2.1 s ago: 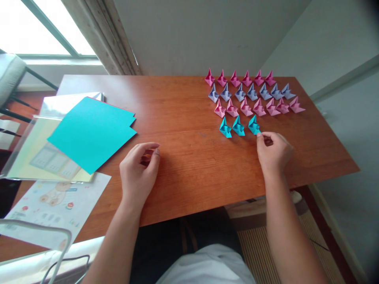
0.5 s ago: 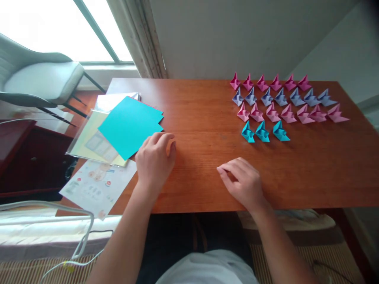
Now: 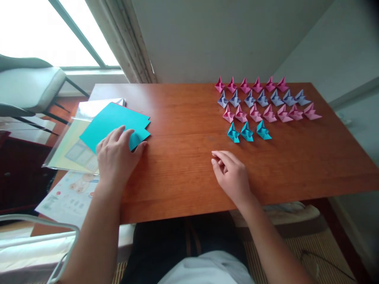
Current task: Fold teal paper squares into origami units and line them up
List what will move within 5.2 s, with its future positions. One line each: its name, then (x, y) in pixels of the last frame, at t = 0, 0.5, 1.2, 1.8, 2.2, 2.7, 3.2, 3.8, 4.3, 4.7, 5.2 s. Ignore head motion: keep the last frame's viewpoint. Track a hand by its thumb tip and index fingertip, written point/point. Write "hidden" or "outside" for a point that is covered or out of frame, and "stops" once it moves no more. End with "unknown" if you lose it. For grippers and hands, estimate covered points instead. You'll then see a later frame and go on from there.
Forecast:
teal paper square: (114, 125) (110, 124) (107, 123) (108, 123) (108, 123) (108, 123) (174, 160) (175, 163) (175, 164) (174, 161) (181, 159)
left hand: (144, 142)/(136, 132) (141, 141)/(136, 133) (141, 140)/(137, 134) (141, 141)/(137, 135) (139, 139)/(135, 133) (128, 137)/(124, 134) (160, 181)/(169, 179) (164, 183)/(167, 182) (164, 180)/(165, 180) (162, 177)/(163, 167) (171, 175)/(166, 152)
right hand: (216, 160)/(210, 155) (245, 149)/(245, 153) (249, 140)/(252, 146) (248, 140)/(252, 145) (248, 140)/(253, 146) (257, 139)/(258, 145) (233, 170)/(230, 167) (221, 184)/(214, 171) (217, 179)/(214, 170) (219, 171)/(216, 172) (225, 166)/(222, 164)

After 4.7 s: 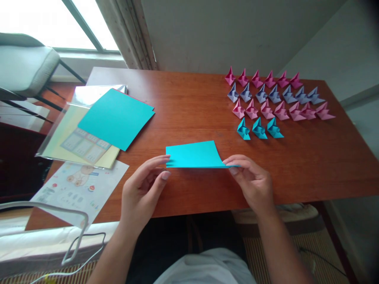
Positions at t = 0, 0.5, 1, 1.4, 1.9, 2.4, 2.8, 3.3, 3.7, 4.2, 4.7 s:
teal paper square: (194, 158) (202, 155) (201, 155) (198, 155) (197, 158) (199, 159) (201, 163) (202, 165) (200, 162) (200, 163) (198, 160)
left hand: (170, 173)/(170, 162) (179, 172)/(172, 146) (194, 172)/(186, 163) (188, 164)/(181, 158) (179, 161)/(174, 157) (182, 162)/(179, 161) (186, 165)/(171, 146) (189, 162)/(182, 157) (185, 158)/(174, 169) (185, 158)/(173, 170) (182, 157)/(174, 164)
right hand: (230, 169)/(227, 170) (237, 164)/(232, 162) (235, 165)/(230, 164) (230, 166)/(227, 166) (228, 174)/(234, 140) (226, 165)/(227, 166) (226, 164)/(227, 161) (225, 160)/(227, 150) (221, 151)/(222, 147) stops

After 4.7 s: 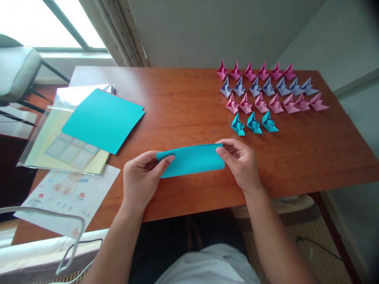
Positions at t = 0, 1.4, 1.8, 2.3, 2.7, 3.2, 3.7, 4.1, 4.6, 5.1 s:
left hand: (175, 158)/(167, 165) (175, 157)/(163, 172) (175, 158)/(170, 157) (176, 159)/(171, 159) (177, 160)/(170, 158) (177, 160)/(170, 159) (177, 160)/(171, 158) (175, 159)/(174, 154) stops

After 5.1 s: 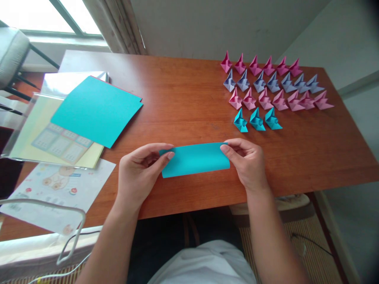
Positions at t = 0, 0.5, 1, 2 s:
left hand: (175, 154)/(173, 148) (174, 154)/(172, 148) (174, 154)/(172, 147) (176, 155)/(169, 157)

